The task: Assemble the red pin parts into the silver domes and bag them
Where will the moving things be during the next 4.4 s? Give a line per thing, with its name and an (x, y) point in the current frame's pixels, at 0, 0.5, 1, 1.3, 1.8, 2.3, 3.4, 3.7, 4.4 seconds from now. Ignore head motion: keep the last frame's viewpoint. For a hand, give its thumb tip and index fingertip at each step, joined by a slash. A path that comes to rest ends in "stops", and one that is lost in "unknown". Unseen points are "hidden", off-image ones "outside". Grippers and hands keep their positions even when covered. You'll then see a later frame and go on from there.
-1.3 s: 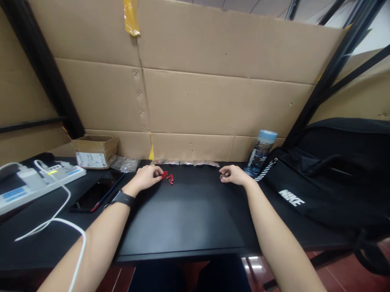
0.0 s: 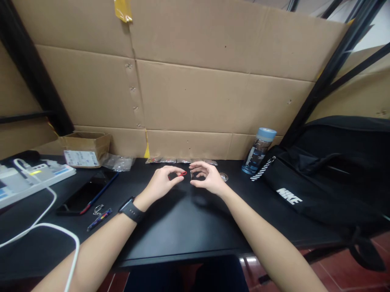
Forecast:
silver dome: (191, 174) (187, 176) (185, 176) (185, 176) (185, 176) (184, 179) (184, 177) (185, 175) (184, 178)
red pin: (182, 174) (183, 177) (183, 176) (183, 176) (184, 177) (183, 179) (185, 176) (186, 175) (189, 177)
left hand: (184, 176)/(185, 173) (185, 177)/(185, 179) (184, 177)/(185, 178) (184, 177)/(184, 178) (183, 177)/(185, 177) (184, 179)/(184, 183) (185, 182)/(188, 170) (186, 182)/(188, 169) (187, 186)/(188, 174)
right hand: (192, 183)/(191, 166) (188, 185)/(187, 169) (186, 186)/(186, 169) (186, 186)/(186, 169) (185, 184)/(188, 169) (184, 188)/(184, 172) (185, 182)/(191, 175) (188, 175)/(188, 177) (195, 176)/(195, 179)

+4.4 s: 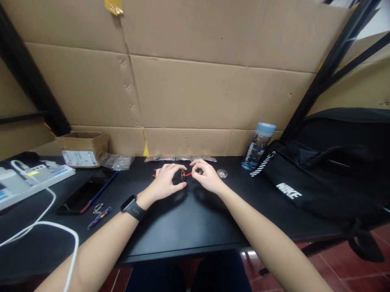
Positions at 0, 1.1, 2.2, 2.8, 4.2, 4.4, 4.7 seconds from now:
silver dome: (183, 176) (197, 181) stops
silver dome: (222, 173) hidden (221, 173) (193, 169) (188, 173) stops
red pin: (188, 174) (200, 177) (199, 178) hidden hidden hidden hidden
red pin: hidden (168, 178) (169, 171) (180, 172) (186, 174) stops
left hand: (185, 183)/(186, 171) (163, 181)/(172, 179) (167, 172)/(170, 171) (180, 173)/(182, 172) (185, 176)/(185, 177) stops
right hand: (193, 174)/(194, 176) (202, 172)/(202, 173) (225, 178)/(220, 172) (195, 178)/(192, 164) (187, 184)/(186, 168) stops

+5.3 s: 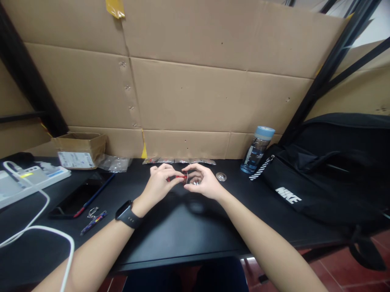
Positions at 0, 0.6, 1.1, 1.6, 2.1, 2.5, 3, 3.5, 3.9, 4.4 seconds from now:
silver dome: (186, 178) (184, 177) (184, 176) (186, 176) (184, 176) (184, 176) (187, 185) (182, 187) (182, 189) (182, 184)
left hand: (183, 178)/(183, 178) (182, 177)/(183, 178) (180, 177)/(182, 178) (182, 183)/(188, 167) (185, 184)/(186, 169) (186, 184)/(187, 171) (187, 185)/(188, 182) (184, 182)/(185, 183) (184, 183)/(183, 185) (180, 178)/(180, 180)
right hand: (185, 189)/(184, 171) (183, 187)/(183, 171) (182, 184)/(183, 170) (187, 174)/(190, 172) (185, 178)/(186, 178) (188, 176)/(190, 178) (189, 180)/(189, 182) (196, 178)/(194, 174) (196, 181)/(197, 182) (194, 180)/(194, 181)

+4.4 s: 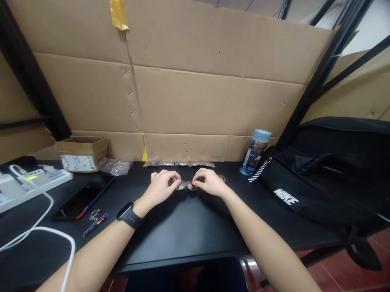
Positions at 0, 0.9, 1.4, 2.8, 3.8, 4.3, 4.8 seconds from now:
silver dome: (191, 186) (188, 184) (185, 187) (184, 190) (209, 172) (209, 177) (205, 182)
silver dome: (182, 186) (186, 185) (185, 188) (186, 188) (207, 172) (205, 177) (202, 182)
red pin: (194, 185) (190, 185) (189, 190) (191, 189) (211, 174) (209, 177) (204, 181)
red pin: (179, 182) (184, 185) (183, 189) (182, 190) (205, 176) (203, 181) (200, 183)
small clear plastic bag: (117, 167) (117, 167) hidden (118, 164) (188, 182) stops
left hand: (180, 180)/(180, 182) (183, 185)/(183, 186) (181, 189)/(183, 186) (127, 166)/(126, 164) (188, 197)/(194, 198) (187, 198)/(195, 195) (187, 203)/(197, 196)
right hand: (193, 182)/(193, 183) (189, 182)/(189, 182) (189, 192)/(186, 182) (186, 197)/(184, 183) (208, 181)/(207, 172) (205, 186)/(202, 177) (202, 191)/(200, 186)

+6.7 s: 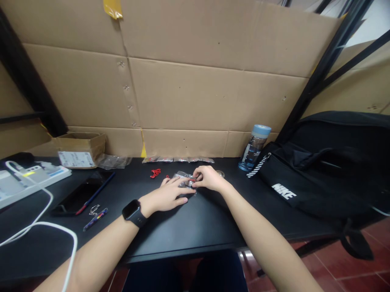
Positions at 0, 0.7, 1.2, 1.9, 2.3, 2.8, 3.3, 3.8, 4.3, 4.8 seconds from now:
silver dome: (193, 182) (191, 182) (189, 186) (186, 187) (184, 188) (182, 186) (184, 182) (185, 180) (187, 173) (186, 176)
silver dome: (191, 182) (190, 182) (187, 186) (185, 187) (183, 188) (180, 186) (183, 182) (184, 180) (186, 173) (185, 176)
left hand: (186, 199)/(196, 193) (185, 201)/(195, 195) (182, 203)/(195, 198) (183, 193)/(188, 184) (175, 194)/(188, 182) (178, 194)/(190, 180) (184, 191)/(185, 172) (181, 178)/(181, 170) (184, 188)/(185, 171) (181, 173)/(180, 174)
right hand: (193, 186)/(194, 180) (193, 186)/(192, 178) (191, 182)/(190, 175) (198, 179)/(192, 179) (192, 190)/(190, 186) (193, 182)/(193, 183) (194, 178)/(194, 179) (191, 188)/(189, 176) (192, 176)/(192, 170) (190, 176)/(190, 175)

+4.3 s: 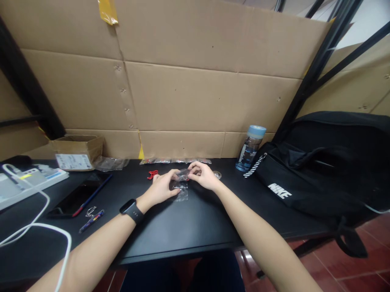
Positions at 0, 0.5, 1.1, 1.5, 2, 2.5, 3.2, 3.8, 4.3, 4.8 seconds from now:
silver dome: (183, 174) (182, 177) (181, 177) (182, 185) (182, 186) hidden hidden hidden hidden hidden
silver dome: (182, 174) (181, 177) (180, 177) (181, 185) (181, 186) hidden hidden hidden hidden hidden
silver dome: (217, 174) (217, 174) (217, 174) (217, 174) (217, 174) (217, 174) (217, 174) (217, 174) (214, 174) (204, 172)
small clear plastic bag: (182, 174) (181, 174) (181, 174) (182, 182) (181, 185) (188, 173) (199, 160) (203, 161) stops
small clear plastic bag: (180, 192) (180, 192) (180, 192) (180, 192) (180, 192) (177, 188) (176, 187) (175, 170) stops
left hand: (180, 189)/(181, 173) (177, 174)/(177, 176) (174, 173)/(174, 176) (176, 184)/(172, 189) (176, 186)/(179, 185) (177, 191)/(182, 193) (175, 194)/(183, 190) (165, 172)/(170, 167) (162, 181)/(163, 181) (168, 179)/(170, 177)
right hand: (188, 177)/(189, 171) (186, 178)/(187, 176) (186, 173)/(187, 175) (188, 182)/(191, 188) (188, 188)/(181, 185) (194, 174)/(191, 172) (202, 158)/(201, 160) (208, 177)/(205, 169) (216, 180)/(211, 172) (207, 179)/(202, 170)

